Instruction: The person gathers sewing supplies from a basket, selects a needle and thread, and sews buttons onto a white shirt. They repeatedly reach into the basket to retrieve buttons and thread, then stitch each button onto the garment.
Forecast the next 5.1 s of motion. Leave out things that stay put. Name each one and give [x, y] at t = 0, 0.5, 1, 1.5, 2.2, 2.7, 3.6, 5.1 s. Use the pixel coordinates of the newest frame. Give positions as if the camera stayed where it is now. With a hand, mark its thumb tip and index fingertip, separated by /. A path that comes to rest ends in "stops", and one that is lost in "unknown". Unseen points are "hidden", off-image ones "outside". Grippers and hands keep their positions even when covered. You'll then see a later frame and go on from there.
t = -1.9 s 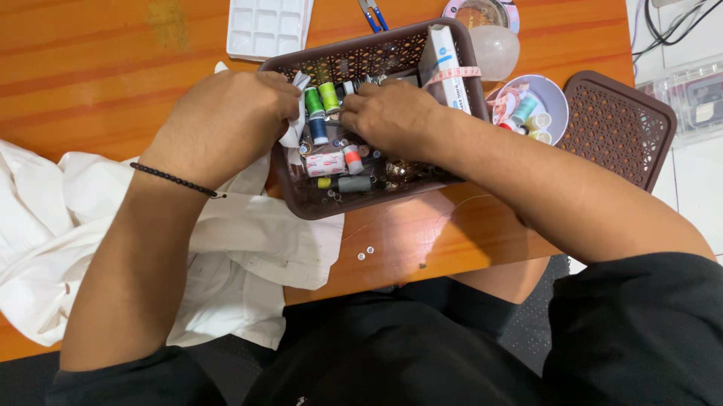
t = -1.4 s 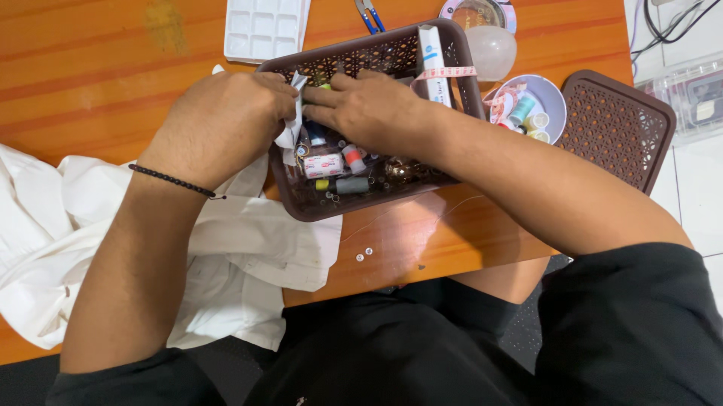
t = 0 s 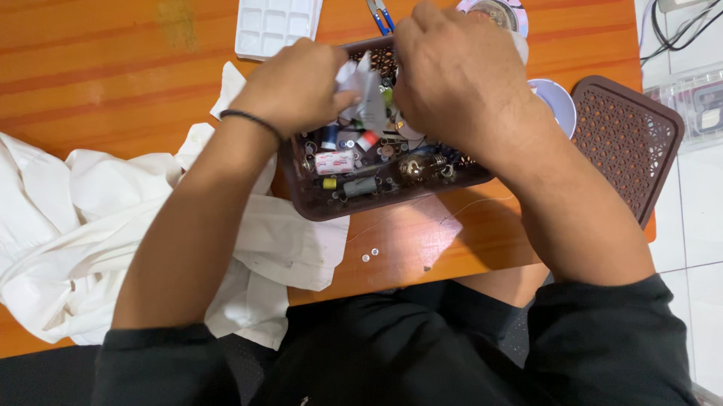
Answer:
brown plastic basket: [382, 124] [382, 124] [414, 130] [366, 125] [296, 125] [300, 133] [311, 140] [323, 150]
folded white paper: [361, 90] [402, 77] [433, 58] [417, 62] [417, 62] [348, 108] [370, 77] [388, 88]
green thread spool: [386, 96] [386, 96] [386, 96] [386, 96] [386, 96] [386, 96] hidden [337, 102]
navy thread spool: [330, 136] [330, 136] [330, 136] [330, 136] [330, 136] [285, 106] [291, 185] [291, 185]
grey-blue thread spool: [359, 187] [359, 187] [359, 187] [359, 187] [359, 187] [339, 174] [297, 148] [309, 177]
white roll with red label: [334, 162] [362, 156] [408, 136] [335, 136] stops
left hand: [355, 98]/[336, 76] [331, 159]/[329, 105] [325, 175]/[319, 126] [285, 172]/[264, 131] [237, 171]/[205, 129] [239, 183]/[212, 142] [251, 189]/[220, 147] [260, 196]/[237, 155]
right hand: [408, 78]/[416, 62] [373, 160]/[353, 141] [410, 130]/[401, 118] [411, 151]/[401, 136] [334, 152]/[307, 139] [288, 162]/[272, 161] [317, 136]/[277, 122] [368, 160]/[350, 130]

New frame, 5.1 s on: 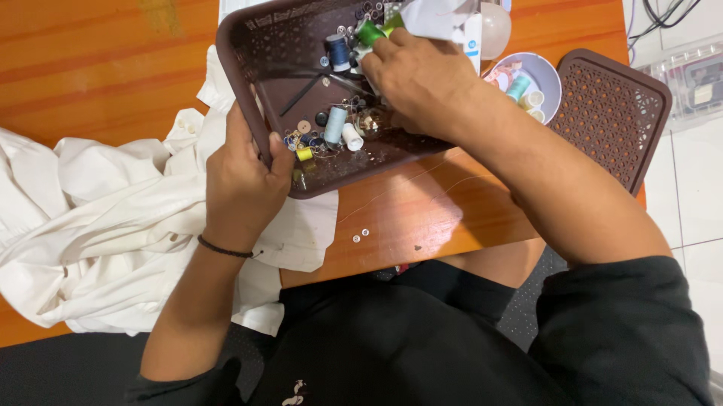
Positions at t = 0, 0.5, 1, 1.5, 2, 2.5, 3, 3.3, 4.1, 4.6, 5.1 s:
brown plastic basket: [348, 92] [346, 89] [333, 88] [340, 91] [344, 89] [335, 84] [328, 79] [326, 71] [368, 113] stops
folded white paper: [432, 19] [424, 25] [424, 25] [424, 25] [424, 25] [424, 25] [424, 25] [424, 25] [385, 57] [374, 63] [356, 73]
white and blue gauze box: [467, 43] [467, 43] [467, 43] [467, 43] [467, 43] [467, 43] [467, 43] [467, 43] [467, 43] [438, 50] outside
pink measuring tape: [499, 77] [499, 77] [499, 77] [499, 77] [499, 77] [499, 77] [499, 77] [499, 77] [499, 77] [406, 33] outside
green thread spool: [369, 34] [356, 62] stops
white roll with red label: [361, 74] [361, 74] [361, 74] [355, 88] stops
white tube with orange band: hidden [389, 96] hidden hidden hidden hidden hidden [368, 126] stops
left hand: [276, 137]/[253, 89] [274, 143]/[247, 96] [269, 143]/[242, 96] [272, 145]/[245, 98] [276, 144]/[247, 98] [270, 143]/[242, 102] [263, 141]/[238, 100] [259, 129]/[220, 80] [363, 125]/[367, 113] [415, 87]/outside outside
right hand: [398, 110]/[382, 73] [382, 113]/[390, 82] [353, 144]/[329, 123] [371, 96]/[371, 81] [366, 119]/[374, 108] [372, 121]/[378, 112] [373, 131]/[376, 117] [373, 162]/[378, 140] [456, 176]/[469, 176] [460, 67]/[484, 43] [424, 78]/[421, 58]

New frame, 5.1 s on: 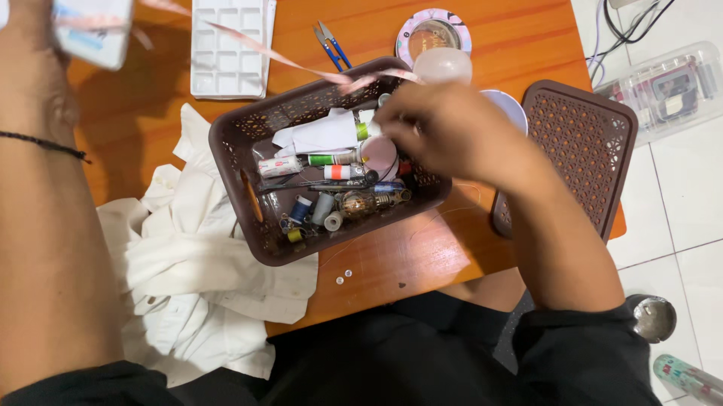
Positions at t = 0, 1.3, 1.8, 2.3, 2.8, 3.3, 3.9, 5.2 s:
brown plastic basket: [328, 161] [328, 161] [328, 161] [389, 155] [368, 150] [325, 131] [333, 126] [333, 126]
folded white paper: [319, 134] [319, 134] [321, 123] [322, 118] [298, 90] stops
white and blue gauze box: [90, 25] [167, 88] stops
pink measuring tape: [271, 54] [352, 36] [289, 77] stops
white shirt: [169, 282] [169, 282] [169, 282] [169, 282] [169, 282] [169, 282] [169, 282] [84, 292]
lime thread spool: [364, 131] [364, 131] [381, 127] [390, 125] [332, 90] stops
round pink case: [380, 155] [380, 155] [399, 178] [406, 148] hidden hidden [324, 119] [324, 119]
left hand: outside [241, 26]/[247, 35] [365, 167]/[389, 162] [377, 166]/[370, 157] [412, 170]/[409, 170] [378, 136]/[373, 134] [282, 278]/[277, 274] [283, 288]/[271, 264]

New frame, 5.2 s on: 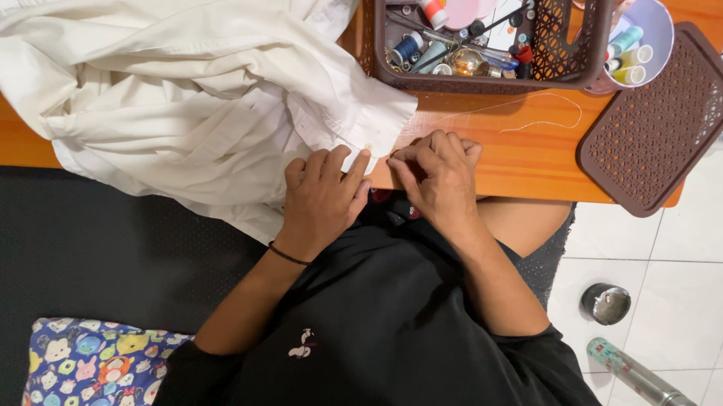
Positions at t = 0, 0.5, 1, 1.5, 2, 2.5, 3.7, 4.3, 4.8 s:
brown plastic basket: [488, 23] [488, 23] [488, 23] [488, 23] [488, 23] [488, 23] outside outside outside
amber light bulb: [471, 63] [471, 63] [471, 63] [471, 63] [471, 63] [471, 63] [471, 63] outside outside
white shirt: [198, 101] [202, 107] [219, 92] [263, 75] [310, 68] outside stops
left hand: [366, 183]/[367, 151] [359, 183]/[360, 154] [370, 179]/[371, 151] [395, 145]/[391, 124] [411, 137]/[413, 127] [439, 150]/[446, 132] [419, 19]/outside [416, 10]/outside [413, 7]/outside
right hand: [393, 162]/[401, 154] [374, 138]/[373, 132] [462, 132]/[460, 121] [454, 153]/[462, 137] [453, 155]/[460, 135] [463, 141]/[469, 127] [613, 0]/outside [515, 20]/outside outside

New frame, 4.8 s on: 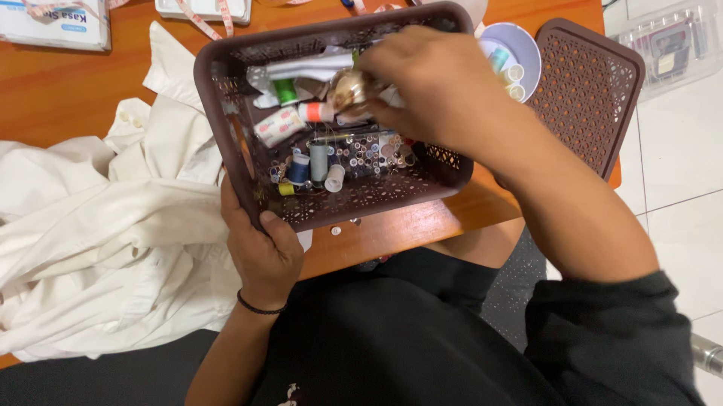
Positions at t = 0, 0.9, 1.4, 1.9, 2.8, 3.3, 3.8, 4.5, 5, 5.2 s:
brown plastic basket: [336, 115] [326, 109] [341, 114] [349, 121] [335, 124] [345, 127] [337, 127] [341, 125] [346, 130] [343, 135]
amber light bulb: [352, 90] [490, 40] [498, 68] stops
grey-blue thread spool: [319, 161] [319, 161] [319, 154] [344, 82] hidden hidden hidden [336, 125] stops
small yellow thread spool: [286, 188] [286, 188] [286, 188] [286, 188] [306, 168] [315, 180] [330, 202] stops
white roll with red label: [279, 125] [279, 125] [279, 125] [279, 125] [272, 112] [291, 132] stops
right hand: [384, 100]/[382, 63] [501, 73]/[526, 49] [350, 174]/[317, 173] [355, 123]/[330, 107] [307, 151]/[307, 141] [338, 190]/[330, 181] [358, 154]/[344, 141] [320, 196]/[310, 191] [305, 176]/[305, 170] [301, 188]/[309, 182]

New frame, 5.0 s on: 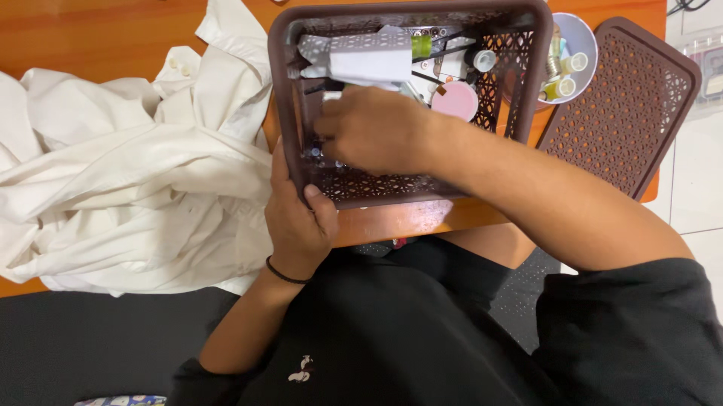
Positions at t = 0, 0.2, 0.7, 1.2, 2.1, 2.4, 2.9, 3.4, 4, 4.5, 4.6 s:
brown plastic basket: [407, 101] [403, 107] [383, 96] [412, 109] [412, 109] [412, 109] [412, 109] [421, 136] [420, 132] stops
small white button: hidden hidden hidden [393, 210] [418, 231] stops
left hand: [309, 184]/[280, 139] [308, 188]/[278, 141] [299, 175]/[255, 134] [310, 237]/[313, 227] [280, 230]/[254, 210] [304, 241]/[299, 234] [356, 221]/[358, 198] [360, 254]/[373, 235] [366, 243]/[377, 227] stops
right hand: [351, 152]/[350, 147] [344, 165]/[351, 161] [373, 179]/[374, 168] [395, 212]/[393, 199] [441, 189]/[446, 182] [432, 210]/[436, 203] [477, 190]/[486, 184] [507, 164]/[521, 151] [457, 165]/[466, 153] [426, 164]/[416, 150] [444, 154]/[434, 140]

